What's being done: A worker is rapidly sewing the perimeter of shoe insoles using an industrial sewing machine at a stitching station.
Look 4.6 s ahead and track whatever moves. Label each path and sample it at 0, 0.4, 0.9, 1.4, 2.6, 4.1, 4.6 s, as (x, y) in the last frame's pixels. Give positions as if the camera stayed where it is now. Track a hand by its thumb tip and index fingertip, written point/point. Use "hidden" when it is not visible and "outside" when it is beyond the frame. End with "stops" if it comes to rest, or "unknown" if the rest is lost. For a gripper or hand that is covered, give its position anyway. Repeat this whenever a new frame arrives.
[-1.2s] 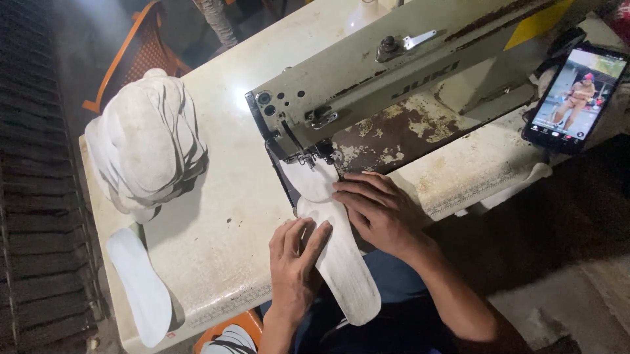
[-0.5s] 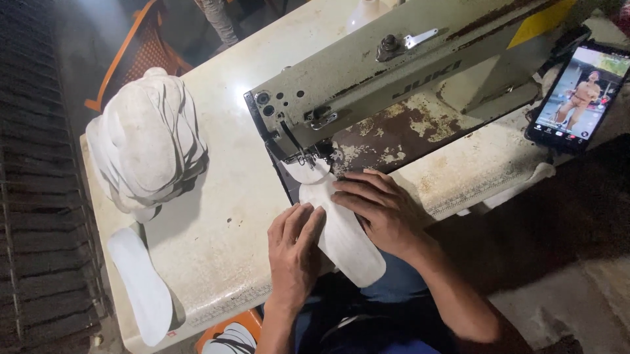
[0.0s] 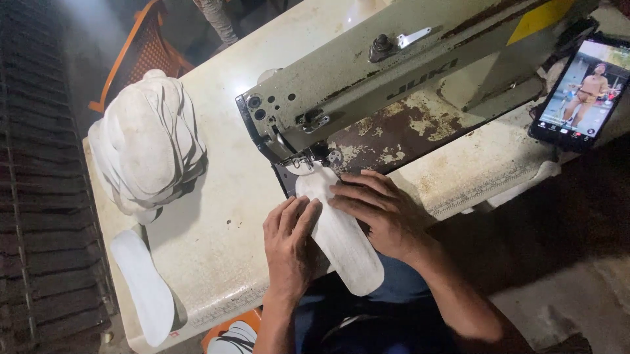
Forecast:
white shoe insole: (270, 76) (270, 76) (264, 72) (242, 71) outside hidden hidden
white shoe insole: (340, 231) (338, 226) (331, 219) (323, 209) (305, 185) (309, 178) (300, 176)
left hand: (314, 223)/(317, 203) (266, 185)/(269, 171) (261, 132)/(255, 128) (237, 122)/(229, 111) outside (244, 325)/(237, 333) (284, 281)/(283, 275)
right hand: (349, 207)/(329, 201) (349, 208)/(330, 201) (344, 210)/(330, 206) (339, 216)/(327, 205) (338, 206)/(331, 206) (343, 201)/(331, 196) (341, 201)/(334, 197)

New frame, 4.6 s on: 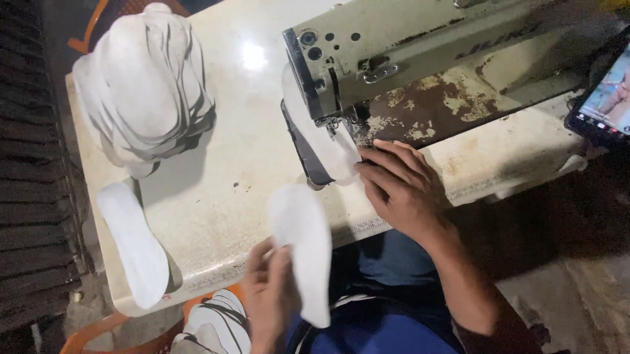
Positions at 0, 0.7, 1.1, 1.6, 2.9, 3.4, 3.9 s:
white shoe insole: (323, 141) (330, 134) (333, 137) (333, 137) (333, 137) (333, 137) (291, 19)
white shoe insole: (303, 252) (352, 244) (353, 227) (364, 223) (360, 201) (361, 192) (359, 187)
left hand: (284, 251)/(283, 246) (334, 244)/(333, 220) (338, 226)/(332, 198) (360, 257)/(364, 238) (352, 221)/(352, 200) (295, 162)/(291, 152) (275, 82)/(272, 88)
right hand: (364, 172)/(357, 167) (366, 171)/(359, 164) (366, 185)/(353, 177) (373, 177)/(359, 171) (374, 177)/(359, 167) (370, 184)/(353, 174) (376, 178)/(357, 173)

